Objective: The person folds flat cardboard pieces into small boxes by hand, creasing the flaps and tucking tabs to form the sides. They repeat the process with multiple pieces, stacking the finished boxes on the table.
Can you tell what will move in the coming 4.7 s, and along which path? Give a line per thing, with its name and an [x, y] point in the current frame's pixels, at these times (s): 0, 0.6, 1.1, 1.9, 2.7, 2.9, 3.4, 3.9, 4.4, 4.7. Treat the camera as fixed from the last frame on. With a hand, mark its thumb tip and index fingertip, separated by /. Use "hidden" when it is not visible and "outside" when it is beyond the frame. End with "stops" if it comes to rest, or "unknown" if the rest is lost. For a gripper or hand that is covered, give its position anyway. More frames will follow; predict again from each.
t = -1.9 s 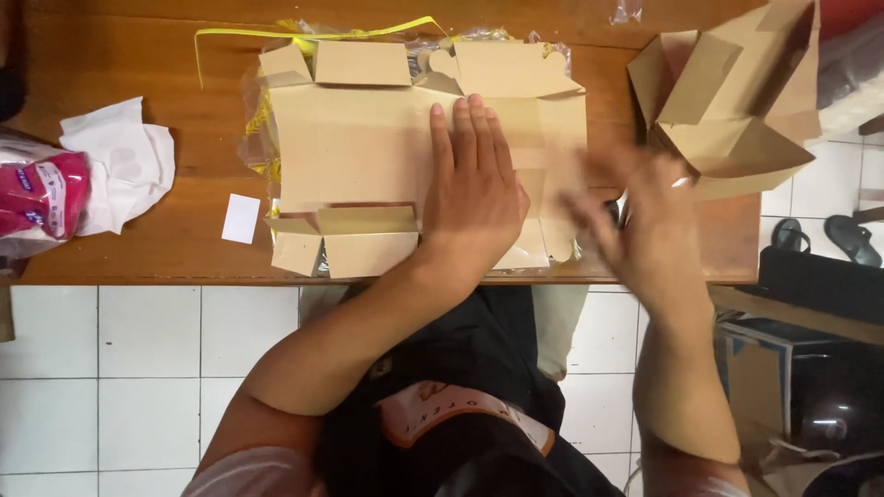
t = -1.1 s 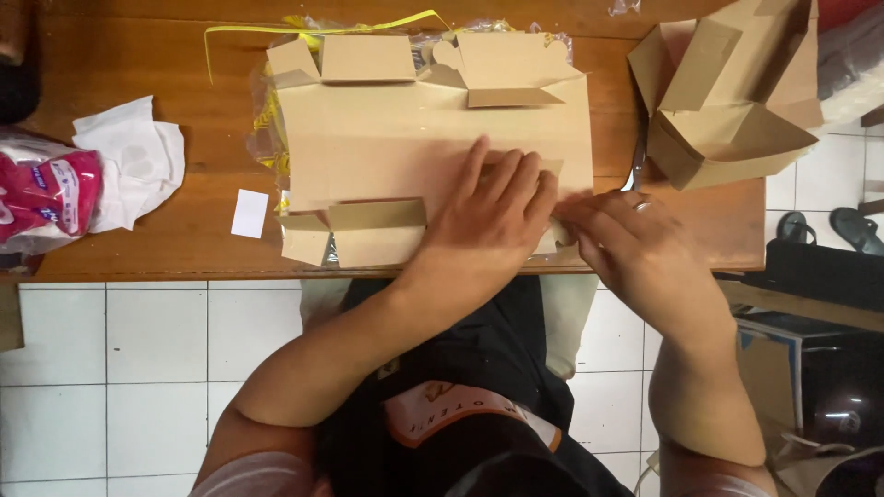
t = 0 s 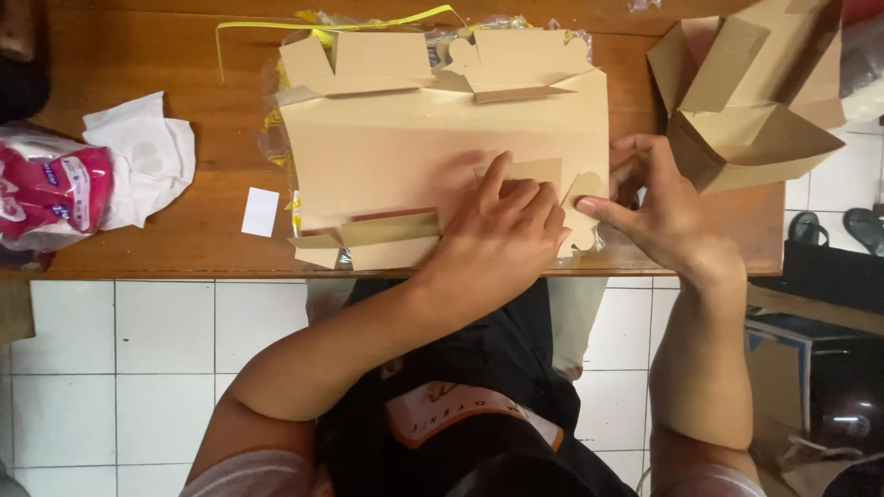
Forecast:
brown cardboard box blank: [447, 149] [446, 150] [446, 135] [439, 129] [442, 118] [443, 121] [443, 122] [441, 117] [446, 115] [447, 120]
left hand: [565, 219]/[538, 219] [541, 209]/[557, 206] [533, 246]/[515, 262] [443, 279]/[497, 277] [382, 234]/[398, 226] [388, 230]/[393, 233] [413, 255]/[390, 221] [419, 228]/[398, 216] [461, 268]/[454, 195] [445, 262]/[430, 203]
right hand: [583, 207]/[619, 154] [586, 219]/[595, 208] [585, 221]/[583, 189] [548, 180]/[553, 158] [503, 268]/[527, 215] [521, 231]/[509, 209] [523, 237]/[509, 212] [502, 223]/[518, 211] [474, 215]/[459, 208] [484, 244]/[480, 222]

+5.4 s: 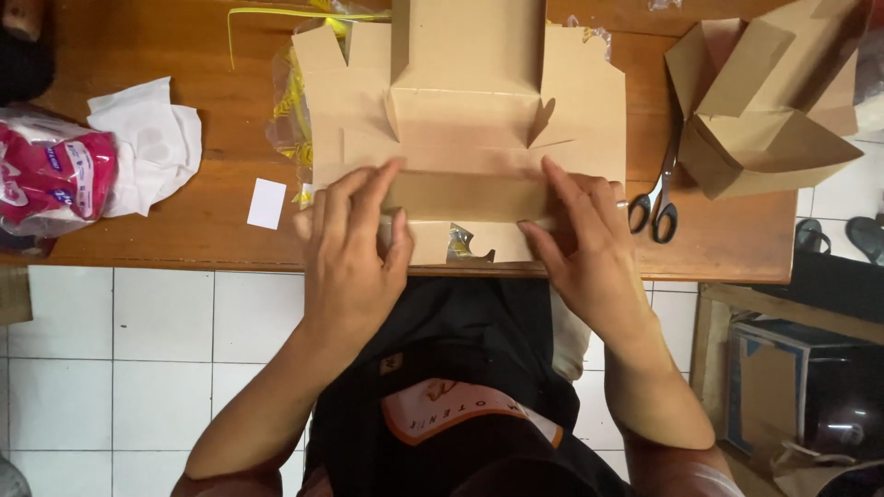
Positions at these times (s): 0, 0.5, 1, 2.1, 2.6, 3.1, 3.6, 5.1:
brown cardboard box blank: [466, 117] [483, 147] [479, 163] [479, 160] [471, 143] [462, 145] [469, 146] [465, 191]
left hand: [398, 213]/[399, 165] [322, 201]/[376, 168] [382, 216]/[406, 231] [431, 186]/[396, 160] [421, 169]/[332, 92] [464, 240]/[475, 205] [447, 245]/[456, 206] [388, 220]/[406, 272]
right hand: [526, 226]/[549, 162] [544, 284]/[549, 277] [600, 215]/[556, 196] [532, 205]/[557, 202] [515, 184]/[584, 129] [493, 197]/[586, 106] [516, 190]/[615, 97] [593, 223]/[621, 196]

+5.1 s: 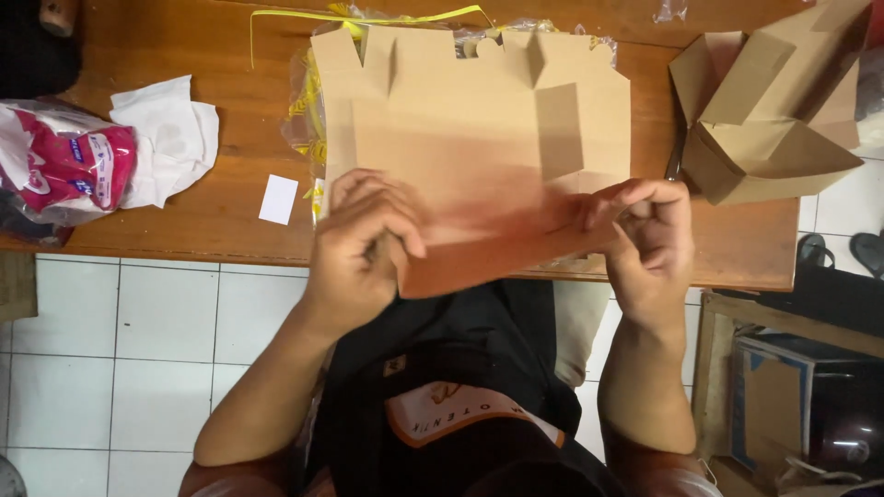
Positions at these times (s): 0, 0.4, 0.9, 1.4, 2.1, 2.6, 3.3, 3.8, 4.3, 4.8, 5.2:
brown cardboard box blank: [477, 186] [476, 179] [490, 186] [487, 198] [493, 206] [495, 203] [491, 204] [489, 213] [488, 222] [486, 229] [495, 228]
left hand: [403, 211]/[418, 262] [395, 186]/[356, 128] [411, 193]/[387, 143] [428, 192]/[370, 115] [409, 148]/[408, 131] [417, 111]/[420, 64] [423, 76]/[433, 41] [404, 104]/[424, 73] [396, 119]/[419, 115] [458, 183]/[461, 140] [478, 166]/[485, 143]
right hand: [601, 221]/[628, 196] [597, 228]/[601, 221] [587, 170]/[600, 122] [564, 180]/[578, 142] [566, 152]/[582, 115] [577, 118]/[597, 57] [559, 86]/[560, 27] [553, 108]/[549, 73] [559, 109]/[538, 98] [512, 164]/[516, 101] [510, 151]/[511, 121]

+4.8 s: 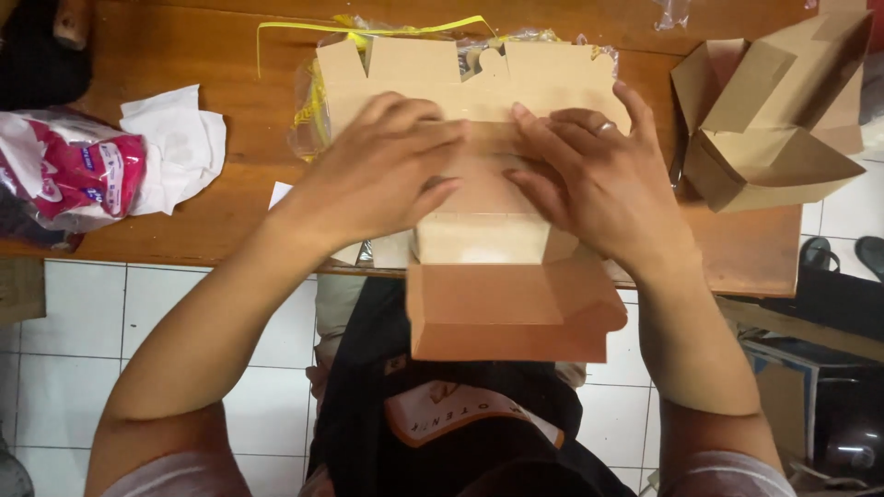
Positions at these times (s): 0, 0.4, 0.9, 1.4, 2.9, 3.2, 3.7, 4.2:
brown cardboard box blank: [486, 235] [495, 234] [489, 228] [487, 195] [493, 252] [504, 221] [503, 226] [500, 228]
left hand: [458, 190]/[461, 147] [478, 172]/[485, 149] [442, 154]/[431, 94] [431, 129]/[411, 104] [375, 201]/[436, 192] [372, 182]/[460, 148] [380, 166]/[455, 160] [375, 183]/[457, 169]
right hand: [512, 171]/[515, 109] [509, 158]/[511, 128] [549, 155]/[567, 98] [589, 90]/[609, 65] [566, 180]/[542, 179] [592, 154]/[569, 148] [584, 176]/[552, 157] [639, 199]/[573, 172]

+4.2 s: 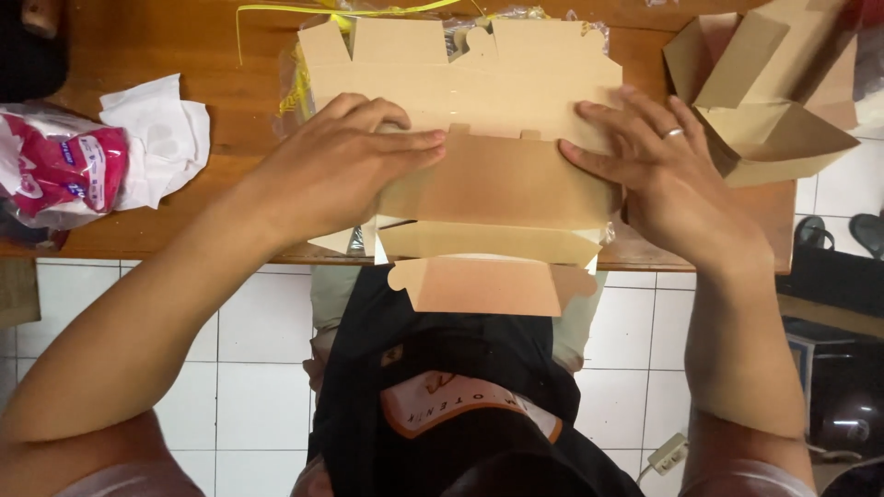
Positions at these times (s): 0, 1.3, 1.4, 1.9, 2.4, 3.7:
brown cardboard box blank: [492, 213] [494, 211] [490, 212] [501, 161] [498, 129] [496, 125]
left hand: [363, 170]/[446, 153] [447, 258]/[421, 134] [443, 239]/[410, 132] [408, 148]/[403, 89] [411, 116]/[401, 59] [488, 199]/[488, 199]
right hand: [631, 178]/[564, 152] [573, 248]/[603, 144] [567, 245]/[586, 153] [663, 112]/[649, 183] [588, 120]/[604, 96] [582, 148]/[637, 115]

